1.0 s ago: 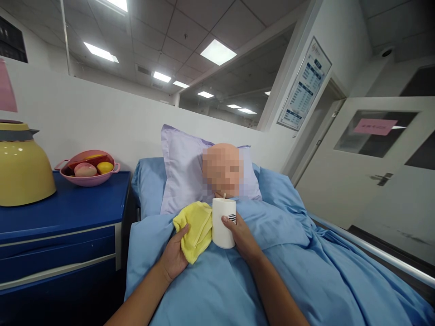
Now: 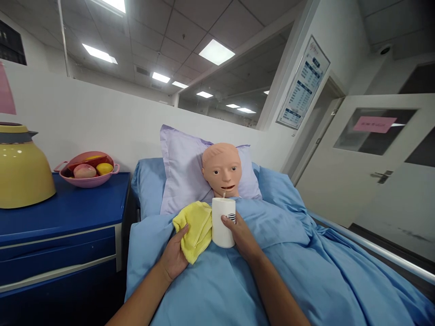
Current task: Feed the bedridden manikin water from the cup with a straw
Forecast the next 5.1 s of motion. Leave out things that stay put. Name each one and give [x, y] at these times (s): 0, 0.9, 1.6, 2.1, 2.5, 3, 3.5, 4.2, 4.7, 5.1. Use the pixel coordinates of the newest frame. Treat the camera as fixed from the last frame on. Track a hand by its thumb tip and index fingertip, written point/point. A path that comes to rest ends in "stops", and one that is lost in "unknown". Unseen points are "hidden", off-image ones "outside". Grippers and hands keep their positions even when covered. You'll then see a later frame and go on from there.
white cup with straw: [224, 223] [248, 218] [254, 217] [253, 218] [251, 217] [250, 217] [248, 217] [229, 222] [226, 223] [225, 223]
yellow cloth: [194, 229] [232, 173] [229, 194] [235, 184] [230, 197] [242, 190] [227, 203] [194, 228] stops
left hand: [190, 225]/[201, 219] [229, 187]/[235, 170] [230, 208]/[237, 202] [242, 200]/[247, 196] [231, 210]/[239, 205] [242, 200]/[248, 196] [221, 205]/[230, 200] [186, 222]/[197, 223] [188, 225]/[196, 222] [187, 227]/[195, 221]
right hand: [222, 215]/[219, 208] [244, 210]/[250, 209] [249, 208]/[258, 209] [247, 209]/[257, 209] [245, 209]/[255, 208] [243, 210]/[254, 207] [242, 210]/[251, 208] [225, 216]/[229, 207] [222, 215]/[223, 208] [222, 215]/[222, 209]

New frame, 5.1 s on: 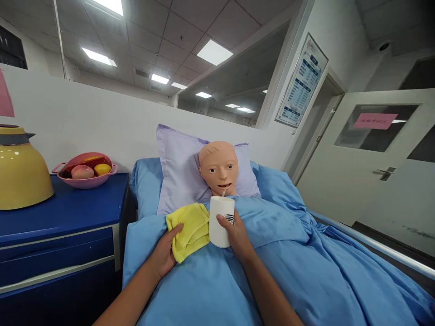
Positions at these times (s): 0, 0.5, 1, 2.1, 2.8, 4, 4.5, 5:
white cup with straw: [222, 221] [221, 221] [221, 221] [221, 222] [221, 221] [222, 219] [225, 219] [243, 215]
yellow cloth: [189, 229] [189, 229] [189, 229] [189, 230] [188, 230] [189, 230] [190, 229] [235, 175]
left hand: [184, 226]/[192, 221] [184, 225]/[191, 221] [184, 225]/[192, 221] [184, 226]/[192, 221] [184, 225]/[192, 221] [184, 225]/[192, 221] [185, 225]/[193, 221] [232, 187]/[241, 177]
right hand: [217, 213]/[218, 208] [218, 213]/[218, 207] [218, 213]/[218, 207] [218, 213]/[217, 207] [218, 213]/[217, 207] [223, 209]/[220, 207] [222, 211]/[225, 206] [243, 206]/[246, 205]

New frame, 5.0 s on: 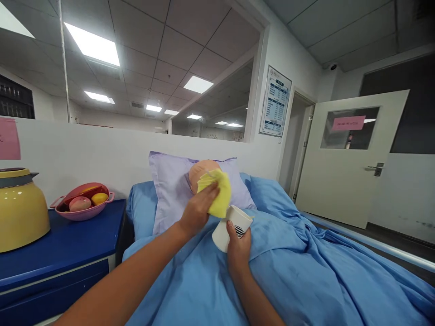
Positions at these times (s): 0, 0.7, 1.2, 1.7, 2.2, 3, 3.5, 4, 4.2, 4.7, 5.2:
white cup with straw: [232, 229] [229, 229] [229, 230] [227, 230] [227, 229] [226, 230] [227, 231] [226, 230] [226, 230] [226, 235] [148, 252]
yellow cloth: [216, 191] [210, 214] [215, 205] [212, 210] [214, 207] [214, 207] [213, 208] [209, 221] [201, 232] [150, 284] [65, 265]
left hand: [215, 203]/[222, 192] [214, 223]/[219, 216] [223, 217]/[229, 214] [216, 221]/[221, 214] [220, 219]/[226, 213] [218, 218]/[224, 209] [218, 217]/[225, 208] [207, 227]/[213, 221] [195, 236]/[202, 226] [139, 259]/[153, 261] [52, 248]/[73, 248]
right hand: [229, 220]/[235, 219] [225, 220]/[232, 220] [225, 220]/[232, 220] [223, 221]/[231, 220] [223, 221]/[231, 220] [223, 221]/[230, 219] [222, 222]/[231, 218] [221, 222]/[229, 219] [220, 222]/[229, 220] [213, 230]/[225, 223] [126, 250]/[143, 243]

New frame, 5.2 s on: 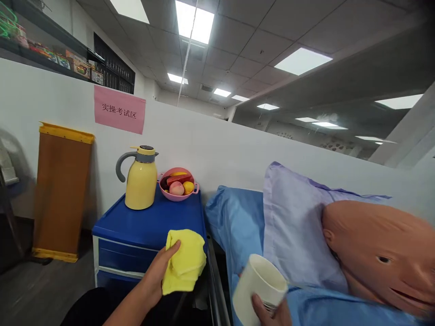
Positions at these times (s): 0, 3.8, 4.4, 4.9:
white cup with straw: [259, 291] [192, 215] stops
yellow cloth: [184, 260] [162, 220] stops

